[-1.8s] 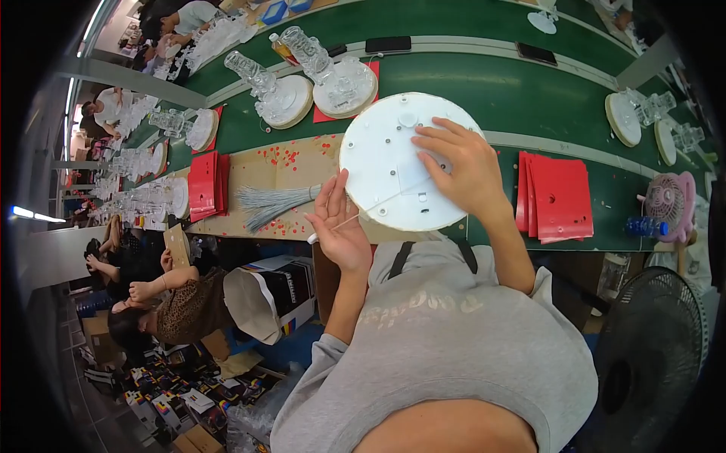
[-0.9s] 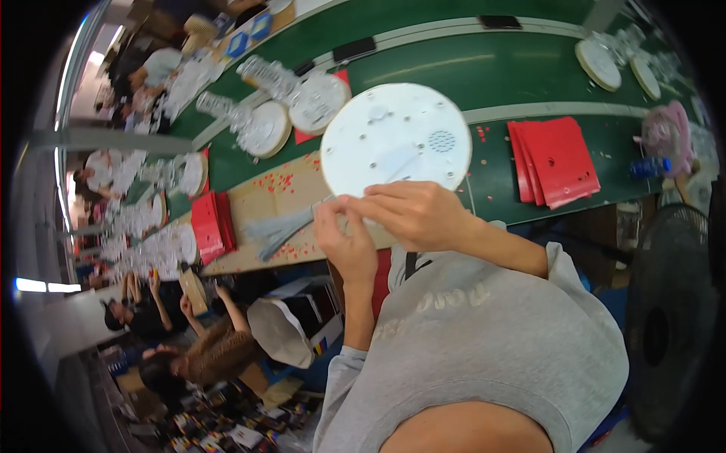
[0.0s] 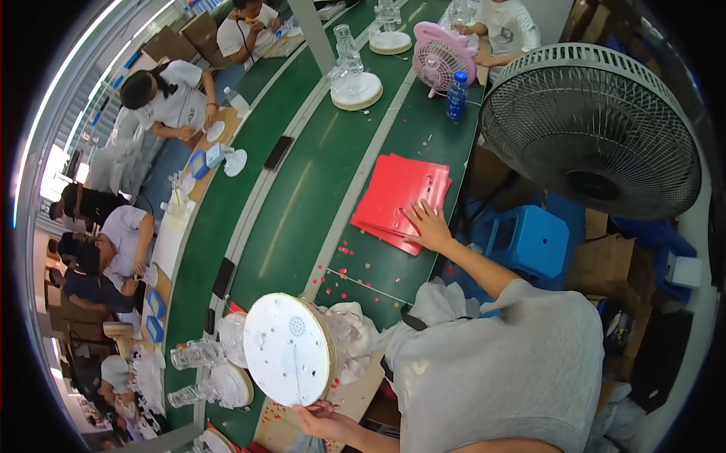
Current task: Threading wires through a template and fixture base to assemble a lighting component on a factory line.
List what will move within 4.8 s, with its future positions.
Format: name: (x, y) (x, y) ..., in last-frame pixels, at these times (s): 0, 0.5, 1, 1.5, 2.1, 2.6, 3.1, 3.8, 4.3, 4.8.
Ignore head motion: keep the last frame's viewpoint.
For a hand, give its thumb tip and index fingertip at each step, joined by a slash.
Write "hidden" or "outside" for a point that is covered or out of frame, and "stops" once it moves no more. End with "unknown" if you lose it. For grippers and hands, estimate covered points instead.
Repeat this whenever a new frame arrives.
red and brown cardboard template: (403, 196) (408, 190) (395, 168) (401, 171) (408, 151) (353, 90) (339, 139) (289, 355) (296, 351) (297, 352)
left hand: (288, 407)/(312, 408) (286, 402)/(308, 403) (294, 399)/(300, 395) (295, 396)/(289, 394) (287, 395)/(308, 398) (291, 405)/(316, 406) (304, 400)/(330, 401) (312, 422)/(329, 393) (321, 400)/(327, 392) (294, 385)/(248, 387)
right hand: (404, 239)/(404, 208) (407, 229)/(405, 210) (416, 169)/(420, 165) (438, 175)/(436, 166) (431, 168)/(429, 169) (413, 125)/(414, 115) (396, 155)/(388, 141) (305, 298)/(310, 275) (321, 307)/(302, 274) (330, 305)/(309, 272)

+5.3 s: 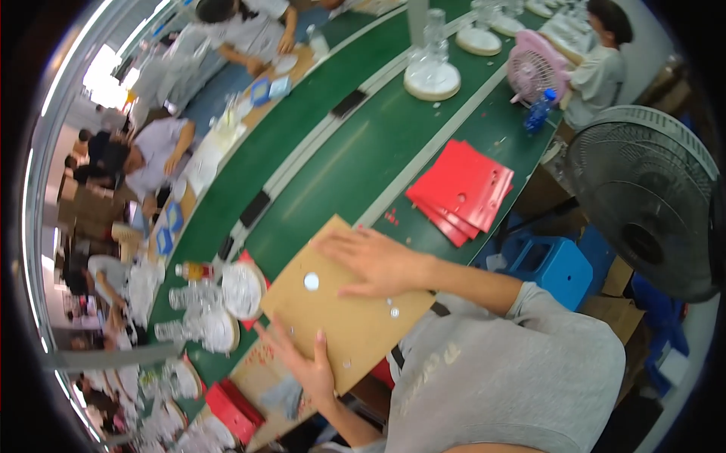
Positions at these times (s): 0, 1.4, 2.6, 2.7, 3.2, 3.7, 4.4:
red and brown cardboard template: (344, 304) (334, 314) (327, 315) (323, 315) (327, 313) (335, 305) hidden
thin silver wire: (403, 261) (403, 261) (377, 231) (379, 233) (386, 235) (361, 167) (457, 172)
left hand: (317, 334)/(271, 316) (320, 364)/(300, 343) (373, 323)/(337, 301) (368, 322)/(332, 301) (387, 327)/(356, 302) (401, 327)/(368, 295) unknown
right hand: (342, 293)/(317, 246) (326, 293)/(320, 276) (262, 247)/(263, 254) (263, 244)/(263, 252) (290, 244)/(288, 251) (391, 102)/(385, 99) (402, 275)/(380, 283)

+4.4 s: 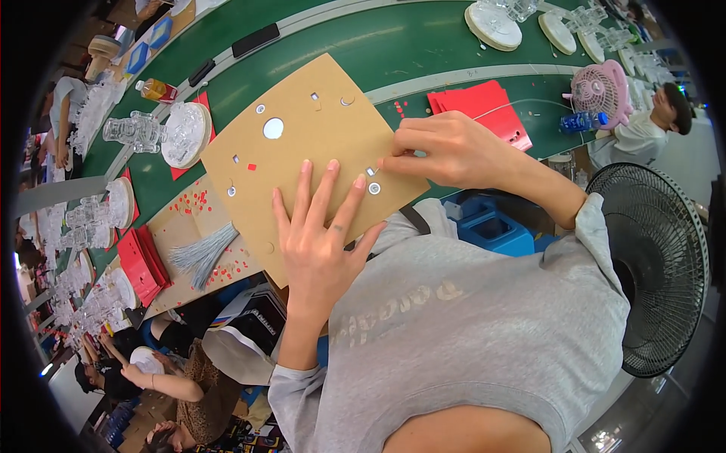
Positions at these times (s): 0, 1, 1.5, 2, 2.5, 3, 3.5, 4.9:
red and brown cardboard template: hidden (310, 159) (312, 155) (315, 155) (314, 150) (325, 149) (318, 168) (312, 165)
thin silver wire: (505, 106) (531, 114) (480, 86) (496, 92) (493, 98) (462, 116) (466, 143) (452, 144)
right hand: (412, 166)/(386, 160) (411, 171)/(390, 157) (413, 165)/(391, 150) (416, 162)/(391, 145) (407, 171)/(386, 150) (408, 188)/(376, 141) (334, 223)/(311, 211) (322, 187)/(292, 177)

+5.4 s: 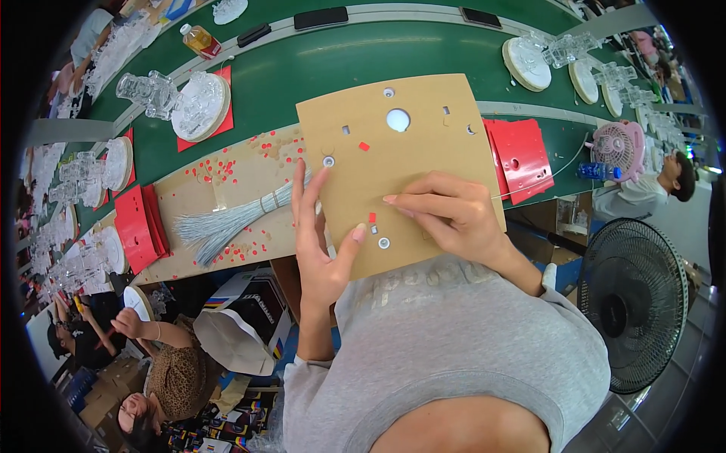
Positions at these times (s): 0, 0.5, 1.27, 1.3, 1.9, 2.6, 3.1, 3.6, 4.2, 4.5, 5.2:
red and brown cardboard template: (399, 176) (401, 178) (412, 182) (413, 183) (413, 182) (410, 182) (414, 186) (414, 187) (413, 191) (414, 193) (420, 184)
thin silver wire: (524, 188) (531, 186) (533, 204) (534, 203) (537, 202) (535, 207) (535, 214) (534, 215) (533, 217) (525, 220) (539, 223)
left hand: (363, 221)/(327, 171) (345, 243)/(343, 260) (349, 227)/(343, 218) (353, 226)/(343, 215) (374, 236)/(328, 174) (372, 240)/(330, 174) (378, 242)/(334, 175) (380, 249)/(336, 180) (377, 262)/(336, 187) (376, 262)/(336, 186) (388, 255)/(386, 228)
right hand: (411, 209)/(390, 200) (411, 201)/(393, 189) (421, 237)/(389, 231) (422, 238)/(389, 233) (440, 251)/(400, 231) (424, 255)/(407, 234) (430, 262)/(415, 241) (434, 257)/(408, 238) (437, 263)/(409, 242) (427, 266)/(400, 247) (438, 248)/(419, 241)

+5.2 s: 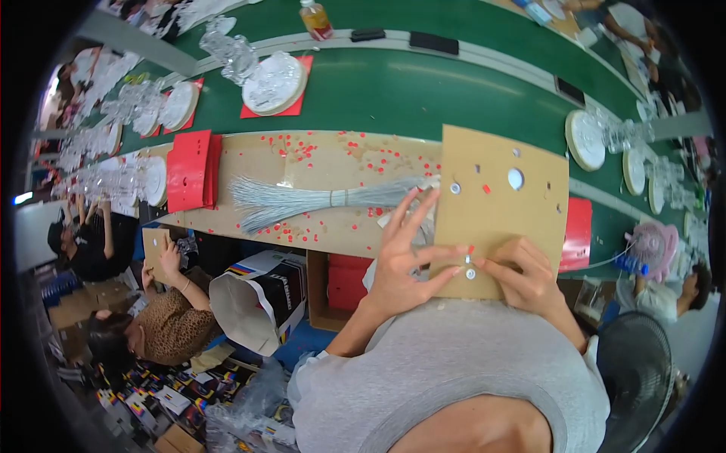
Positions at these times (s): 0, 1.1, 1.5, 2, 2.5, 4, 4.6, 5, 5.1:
red and brown cardboard template: (499, 215) (494, 216) (482, 216) (493, 229) (494, 229) (489, 231) (488, 230) (489, 234) (491, 235)
thin silver wire: (576, 270) (593, 264) (521, 262) (569, 258) (551, 277) (543, 281) (542, 278) stops
left hand: (453, 266)/(464, 241) (442, 246)/(437, 250) (444, 211)/(442, 154) (487, 257)/(523, 229) (490, 258)/(525, 210) (497, 259)/(526, 205) (499, 259)/(525, 205) (504, 261)/(531, 188) (503, 262)/(531, 189)
right hand: (493, 272)/(485, 260) (480, 285)/(471, 262) (534, 270)/(543, 256) (654, 208)/(652, 185) (548, 206)/(544, 196) (545, 220)/(540, 205) (541, 221)/(537, 202) (543, 223)/(540, 208) (548, 224)/(546, 208)

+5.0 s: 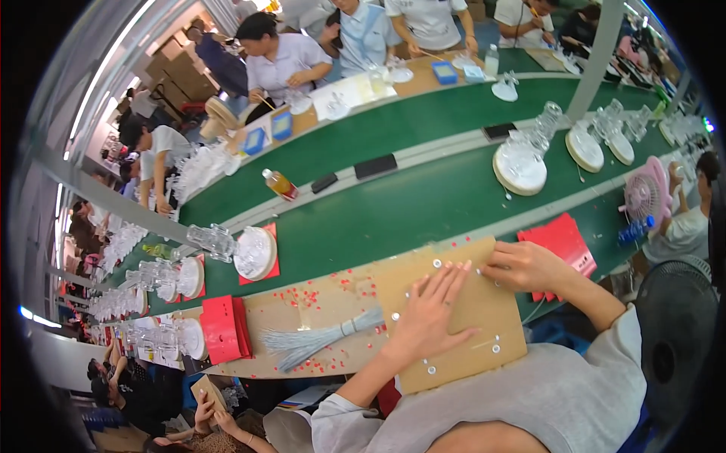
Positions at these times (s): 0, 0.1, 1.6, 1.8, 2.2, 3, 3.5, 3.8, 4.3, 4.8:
red and brown cardboard template: (449, 315) (451, 315) (460, 311) (457, 315) (451, 311) (458, 314) (462, 313) (463, 312) (459, 310) (465, 303)
thin silver wire: (528, 318) (526, 316) (512, 326) (510, 331) (513, 324) (520, 324) (519, 329) (519, 327) (517, 326) (521, 316)
left hand: (478, 327)/(465, 262) (477, 329)/(464, 263) (431, 286)/(427, 291) (420, 289)/(414, 287) (408, 302)/(382, 259) (411, 294)/(392, 256) (416, 295)/(398, 258) (414, 295)/(395, 255) (418, 295)/(398, 253) (428, 289)/(422, 262)
right hand: (501, 277)/(489, 268) (505, 275)/(496, 264) (454, 297)/(448, 287) (445, 292)/(437, 290) (440, 281)/(427, 280) (446, 299)/(426, 284) (452, 295)/(434, 285) (449, 295)/(435, 285) (454, 293)/(438, 285) (451, 286)/(437, 282)

